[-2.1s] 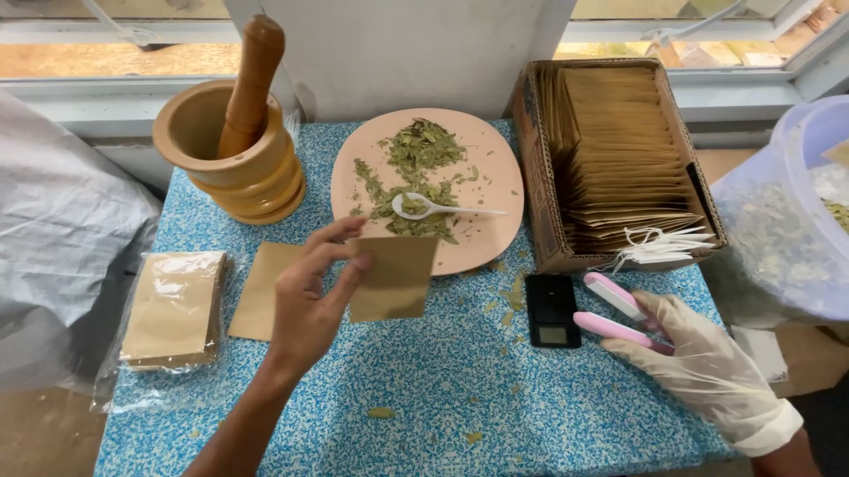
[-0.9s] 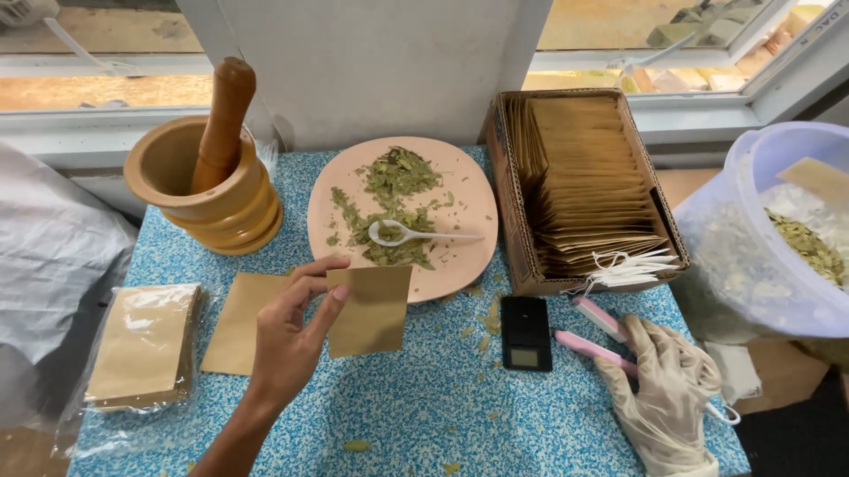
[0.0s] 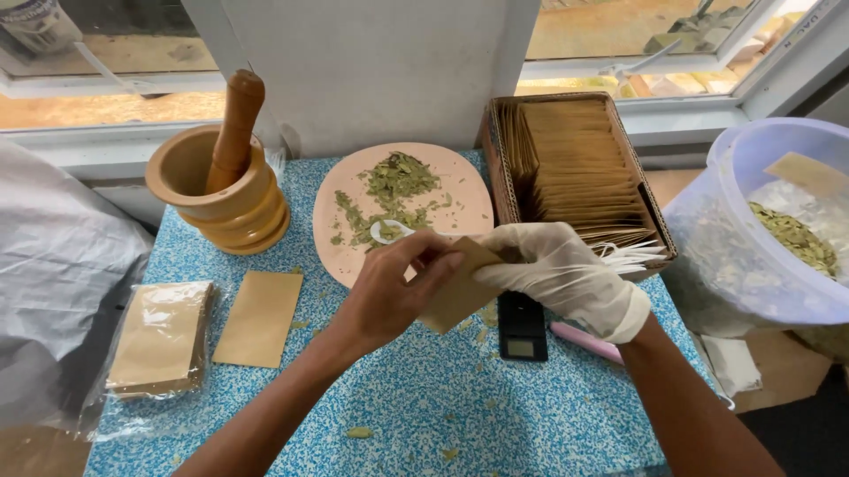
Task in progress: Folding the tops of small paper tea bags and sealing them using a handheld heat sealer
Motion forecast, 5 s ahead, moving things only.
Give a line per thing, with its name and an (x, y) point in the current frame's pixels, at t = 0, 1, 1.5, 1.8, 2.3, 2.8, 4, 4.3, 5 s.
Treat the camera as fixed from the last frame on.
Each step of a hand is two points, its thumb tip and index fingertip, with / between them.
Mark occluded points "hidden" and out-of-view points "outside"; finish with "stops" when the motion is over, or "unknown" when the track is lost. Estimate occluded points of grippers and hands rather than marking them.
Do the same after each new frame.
brown paper sachet: (459, 285) (623, 156) (622, 142) (621, 137) (633, 139) (635, 123) (625, 134) (629, 140) (625, 152)
left hand: (458, 261)/(460, 254) (566, 183)/(562, 183) (540, 218)/(574, 195) (579, 225)/(580, 198) (587, 211)/(591, 193) (599, 202)/(586, 201) (588, 224)/(593, 190) (584, 264)/(586, 228) (558, 261)/(571, 260)
right hand: (472, 278)/(475, 236) (642, 157)/(638, 146) (640, 139)/(637, 133) (647, 138)/(637, 136) (649, 135)/(648, 125) (647, 127)/(649, 108) (648, 139)/(650, 121) (653, 146)/(654, 129) (642, 153)/(644, 144)

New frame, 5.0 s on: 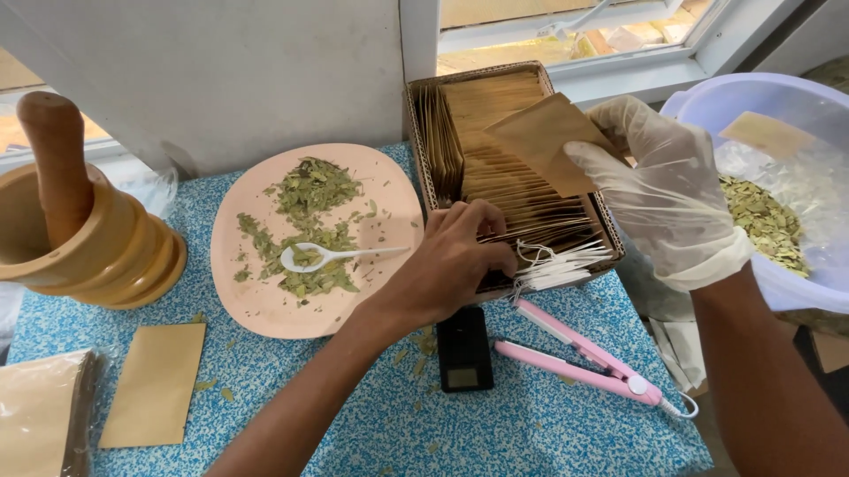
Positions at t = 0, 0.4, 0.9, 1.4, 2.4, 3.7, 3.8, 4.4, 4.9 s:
brown paper sachet: (553, 143) (550, 155) (562, 181) (547, 220) (523, 249) (529, 251) (528, 252) hidden hidden
left hand: (497, 273)/(510, 271) (499, 259)/(500, 249) (503, 247)/(508, 242) (503, 253)/(519, 247) (504, 247)/(502, 242) (509, 261)/(506, 252) (509, 260)/(506, 254) (516, 264)/(532, 254) (525, 261)/(530, 247)
right hand: (572, 144)/(574, 131) (566, 160)/(572, 142) (581, 188)/(583, 162) (574, 219)/(566, 201) (548, 238)/(529, 246) (566, 247)/(572, 262) (565, 246)/(563, 255) (574, 250)/(566, 226) (571, 259)/(540, 241)

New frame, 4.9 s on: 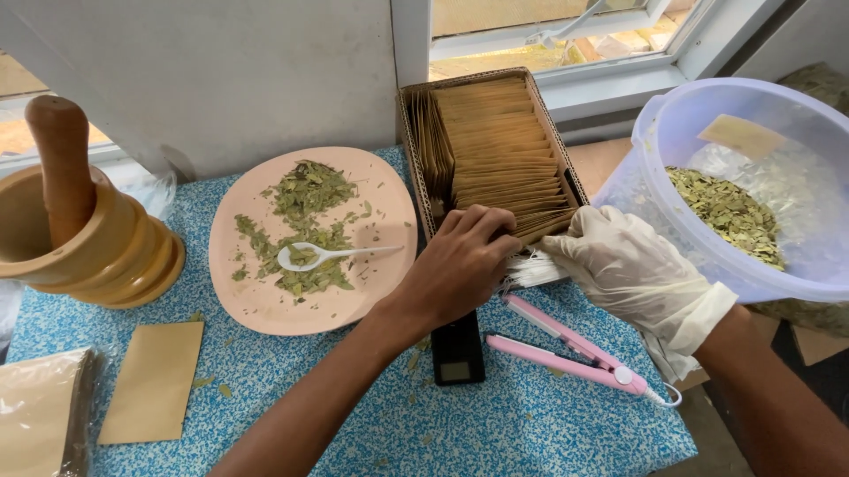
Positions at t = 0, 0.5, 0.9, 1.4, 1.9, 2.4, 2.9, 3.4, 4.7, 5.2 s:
small white tea bag: hidden (544, 249) (553, 238) (455, 247) (324, 326) (315, 348) (322, 339) (318, 338) (324, 341) (317, 345)
left hand: (514, 258)/(519, 244) (529, 268)/(522, 248) (531, 270)/(523, 249) (459, 250)/(463, 227) (315, 326)/(308, 333) (310, 347)/(300, 364) (314, 341)/(310, 345) (292, 327)/(299, 316) (302, 332)/(305, 325) (307, 336)/(309, 327)
right hand: (558, 256)/(528, 239) (564, 244)/(563, 246) (570, 216)/(565, 205) (475, 213)/(453, 188) (324, 307)/(328, 290) (332, 324)/(326, 319) (330, 317)/(330, 314) (322, 327)/(326, 297) (332, 316)/(336, 310) (334, 312)/(332, 304)

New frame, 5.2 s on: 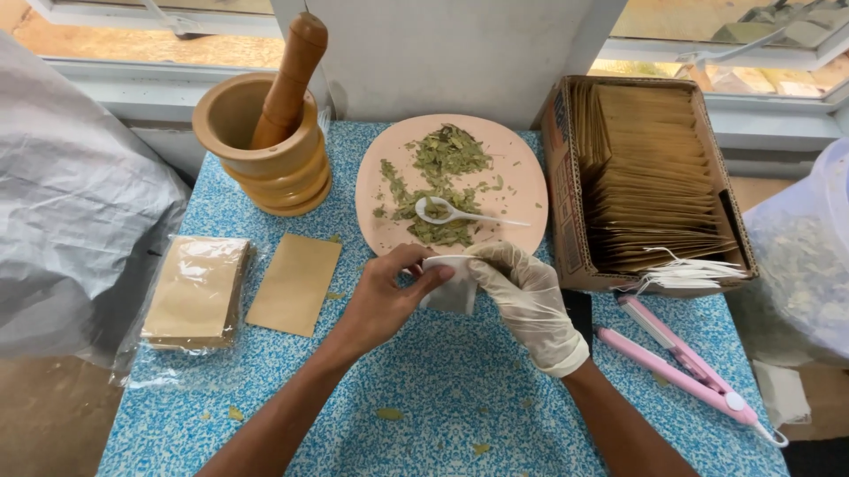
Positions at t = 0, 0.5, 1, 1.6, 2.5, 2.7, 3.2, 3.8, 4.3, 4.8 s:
small white tea bag: (448, 284) (447, 281) (453, 281) (455, 286) (465, 287) (466, 286) (466, 289) (464, 291) (461, 285) (451, 284)
left hand: (450, 271)/(446, 265) (455, 277)/(446, 271) (446, 266)/(450, 264) (444, 264)/(450, 266) (452, 269)/(457, 258) (450, 270)/(456, 259) (452, 276)/(465, 266) (449, 272)/(460, 261) (448, 267)/(449, 262) (447, 270)/(454, 264)
right hand: (468, 259)/(465, 252) (462, 265)/(463, 257) (463, 268)/(466, 261) (460, 273)/(463, 261) (456, 276)/(462, 273) (455, 276)/(461, 271) (453, 275)/(457, 271) (446, 279)/(454, 270) (445, 274)/(447, 245) (454, 276)/(453, 256)

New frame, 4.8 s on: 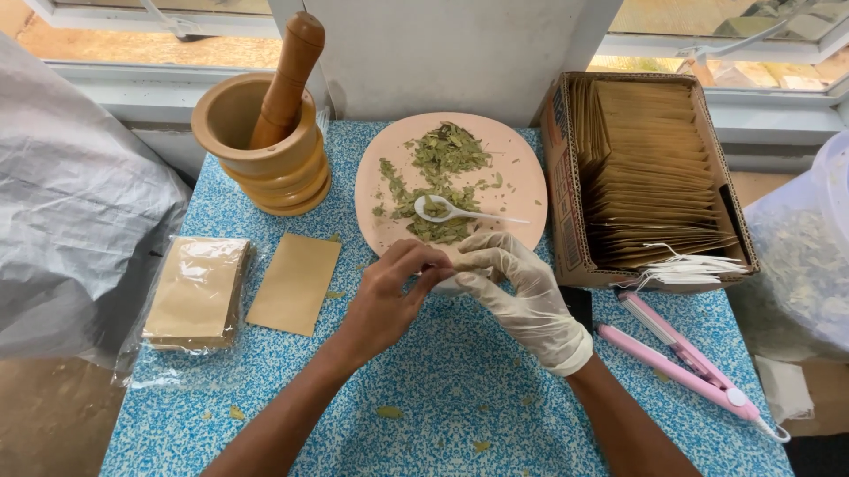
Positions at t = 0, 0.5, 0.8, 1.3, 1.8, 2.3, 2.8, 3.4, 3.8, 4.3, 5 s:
small white tea bag: (450, 282) (450, 298) (453, 284) (463, 285) (454, 274) (459, 286) (462, 281) (476, 271) (466, 275) (467, 285) (464, 265)
left hand: (445, 268)/(452, 262) (452, 284)/(471, 282) (465, 300)/(460, 256) (459, 293)/(460, 260) (459, 277)/(445, 237) (453, 275)/(450, 276) (457, 285)/(448, 280) (445, 271)/(448, 267) (465, 291)/(458, 239) (458, 285)/(456, 276) (444, 274)/(447, 255)
right hand: (452, 274)/(451, 254) (437, 302)/(446, 283) (453, 282)/(460, 279) (454, 269)/(475, 241) (463, 272)/(469, 260) (448, 285)/(453, 267) (457, 280)/(461, 268) (480, 251)/(481, 240) (454, 272)/(457, 259) (459, 266)/(463, 254) (605, 341)/(646, 288)

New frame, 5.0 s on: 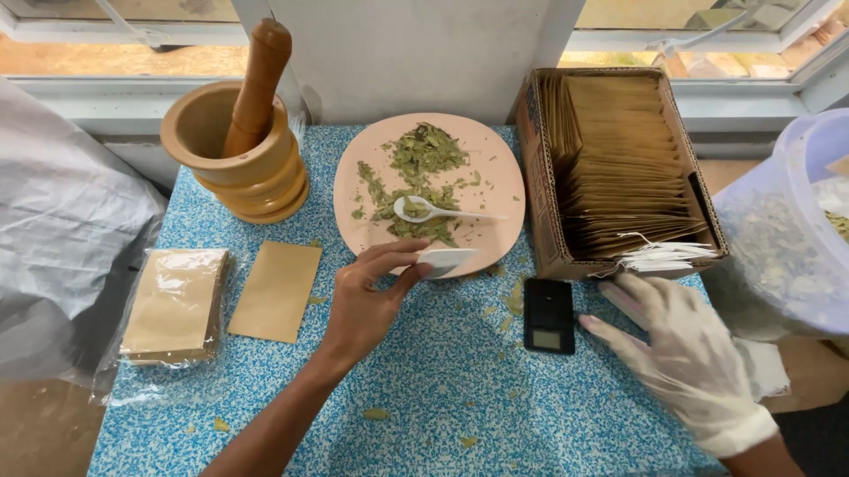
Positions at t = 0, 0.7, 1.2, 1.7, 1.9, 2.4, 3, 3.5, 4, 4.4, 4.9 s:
pink handheld heat sealer: (645, 338) (648, 348) (578, 275) (522, 260) (510, 273) stops
small white tea bag: (444, 262) (443, 258) (438, 255) (446, 258) (455, 268) (459, 274) (461, 273) (457, 286) stops
left hand: (425, 273)/(428, 253) (425, 271)/(424, 252) (418, 269)/(419, 249) (428, 275)/(432, 259) (432, 282)/(438, 263) stops
right hand: (587, 331)/(624, 276) (628, 372)/(644, 320) (550, 295)/(549, 236) (492, 275)/(504, 219) (479, 291)/(498, 233) (474, 300)/(482, 241) (473, 293)/(482, 248) stops

